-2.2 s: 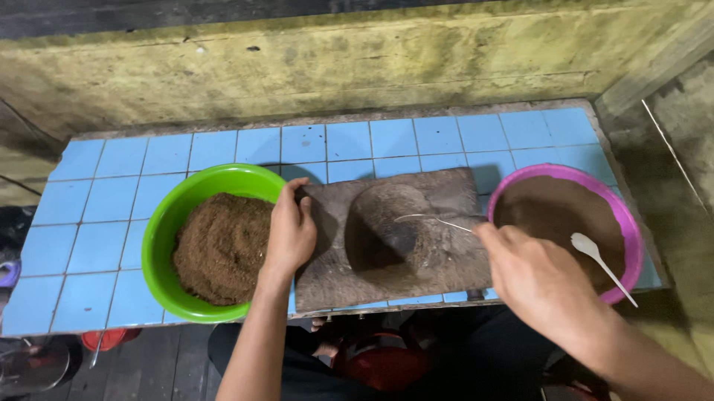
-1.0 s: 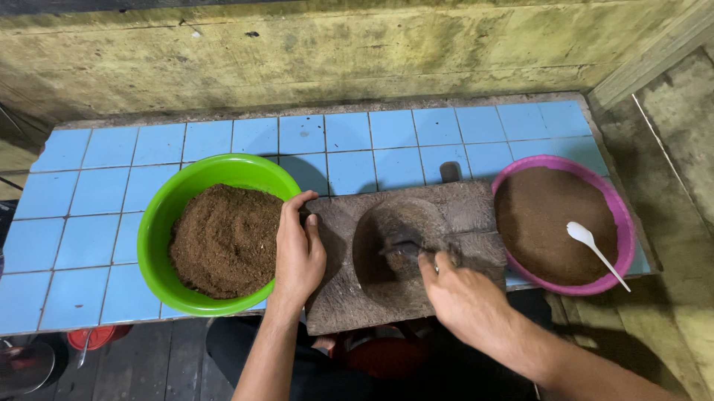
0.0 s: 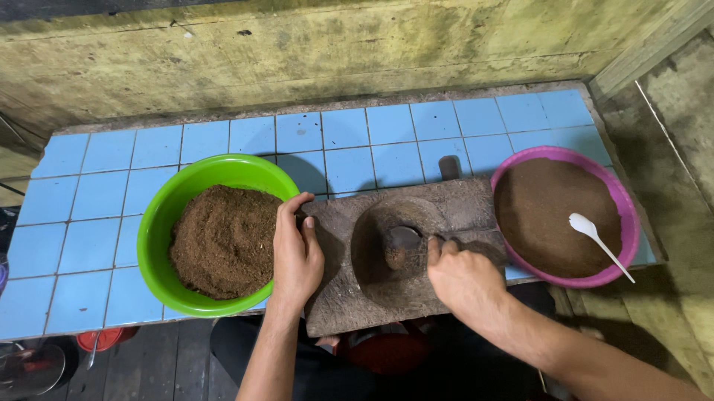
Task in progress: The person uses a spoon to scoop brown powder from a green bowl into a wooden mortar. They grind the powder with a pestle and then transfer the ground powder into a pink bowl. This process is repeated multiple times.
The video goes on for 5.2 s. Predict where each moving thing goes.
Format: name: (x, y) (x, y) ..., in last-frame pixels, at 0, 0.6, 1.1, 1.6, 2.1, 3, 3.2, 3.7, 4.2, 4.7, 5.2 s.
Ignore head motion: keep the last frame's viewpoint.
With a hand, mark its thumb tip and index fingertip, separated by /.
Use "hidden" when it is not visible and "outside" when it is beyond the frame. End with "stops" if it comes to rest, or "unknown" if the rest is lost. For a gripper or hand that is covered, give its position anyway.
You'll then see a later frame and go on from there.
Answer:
metal spoon: (413, 237) (414, 270) (411, 272) (424, 230) (433, 218) (633, 239) (605, 244) (594, 230) (505, 219) (410, 229) (413, 247)
wooden block mortar: (399, 256) (400, 256) (399, 251) (393, 220) (393, 222) (393, 222) (393, 222) (393, 222) (393, 222) (397, 233) (401, 249)
left hand: (307, 221)/(308, 196) (306, 220)/(309, 199) (307, 216)/(308, 191) (305, 182)/(305, 161) (279, 186)/(269, 159) (525, 198)/(539, 186) (508, 210)/(515, 202) (586, 217)/(581, 209) (334, 180)/(338, 162) (303, 195)/(306, 176) (303, 211)/(307, 191)
right hand: (446, 266)/(438, 247) (461, 280)/(430, 265) (463, 268)/(435, 270) (488, 237)/(453, 236) (501, 224)/(461, 225) (695, 265)/(666, 262) (657, 271)/(633, 261) (643, 274)/(625, 250) (574, 252)/(545, 230) (444, 259)/(427, 231) (440, 285)/(426, 255)

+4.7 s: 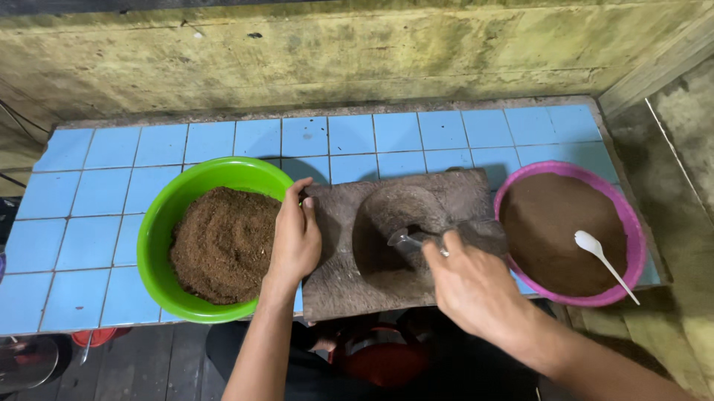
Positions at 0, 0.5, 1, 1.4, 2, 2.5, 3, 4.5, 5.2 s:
metal spoon: (413, 239) (415, 257) (412, 254) (411, 257) (415, 244) (415, 248) (412, 248) (417, 270) (410, 295)
wooden block mortar: (399, 243) (404, 260) (405, 263) stops
left hand: (307, 200)/(310, 181) (306, 217)/(310, 197) (306, 220)/(311, 200) (306, 223)/(312, 203) stops
right hand: (447, 271)/(430, 242) (441, 298)/(428, 266) (436, 294)/(421, 265) (434, 298)/(423, 268) (447, 281)/(439, 272) (451, 268)/(439, 258) (452, 267)/(437, 256) (456, 283)/(446, 282) (460, 287)/(435, 294)

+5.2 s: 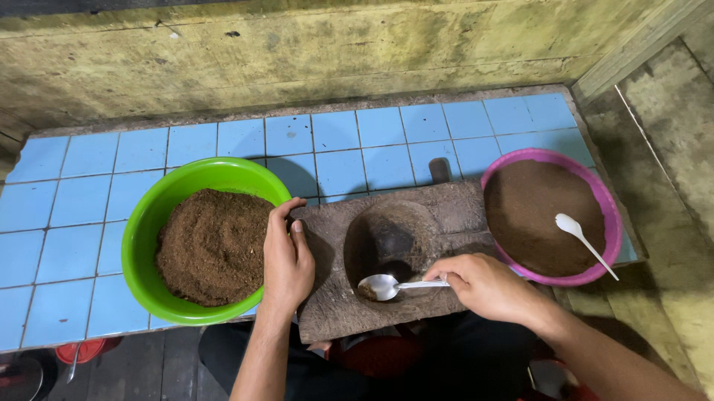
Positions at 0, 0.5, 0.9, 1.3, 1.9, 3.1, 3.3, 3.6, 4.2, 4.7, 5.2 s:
metal spoon: (399, 286) (443, 235) (545, 221) (568, 231) (560, 214) (419, 218) (408, 227) (400, 257) (402, 251) (407, 278) (407, 275)
wooden block mortar: (394, 260) (387, 231) (363, 224) (363, 224) (363, 224) (381, 226) (386, 230) (390, 250) (393, 260) (395, 261) (390, 249)
left hand: (293, 223)/(297, 202) (292, 196)/(295, 177) (325, 201)/(319, 159) (566, 246)/(570, 243) (536, 207)/(545, 214) (314, 203)/(286, 175) (307, 210)/(284, 175) (301, 240)/(282, 195) (307, 251)/(283, 208) (306, 251)/(285, 209) (302, 236)/(282, 193)
right hand: (447, 275)/(423, 283) (505, 243)/(474, 241) (597, 243)/(571, 237) (597, 266)/(586, 248) (588, 253)/(578, 235) (462, 236)/(453, 228) (438, 255)/(423, 233) (432, 293)/(413, 272) (444, 277)/(430, 266) (451, 280)/(437, 287) (458, 271)/(440, 276)

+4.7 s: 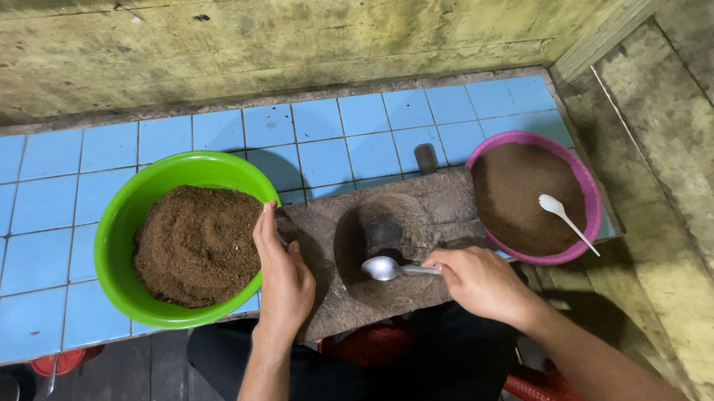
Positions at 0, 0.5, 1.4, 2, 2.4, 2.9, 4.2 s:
metal spoon: (398, 268) (398, 266) (550, 210) (572, 209) (519, 195) (185, 278) (193, 249)
wooden block mortar: (385, 252) (380, 240) (375, 209) stops
left hand: (294, 247)/(269, 204) (289, 231)/(264, 188) (548, 230)/(549, 246) (540, 219)/(526, 237) (576, 238)/(571, 231) (220, 300)/(233, 304) (201, 285)/(215, 275)
right hand: (442, 268)/(429, 276) (449, 258)/(431, 264) (604, 234)/(582, 229) (603, 252)/(590, 234) (559, 252)/(548, 250) (244, 305)/(239, 313) (255, 318)/(240, 277)

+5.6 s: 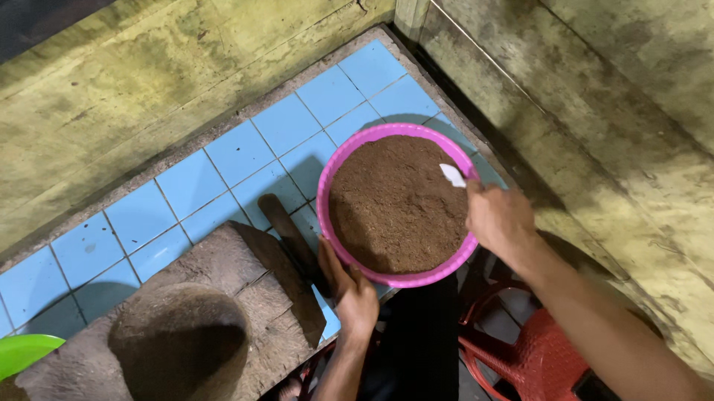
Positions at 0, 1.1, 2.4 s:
white plastic spoon: (457, 178) (411, 202) (424, 241)
right hand: (477, 208)/(476, 176) (446, 224)/(429, 206) (447, 245)/(448, 256)

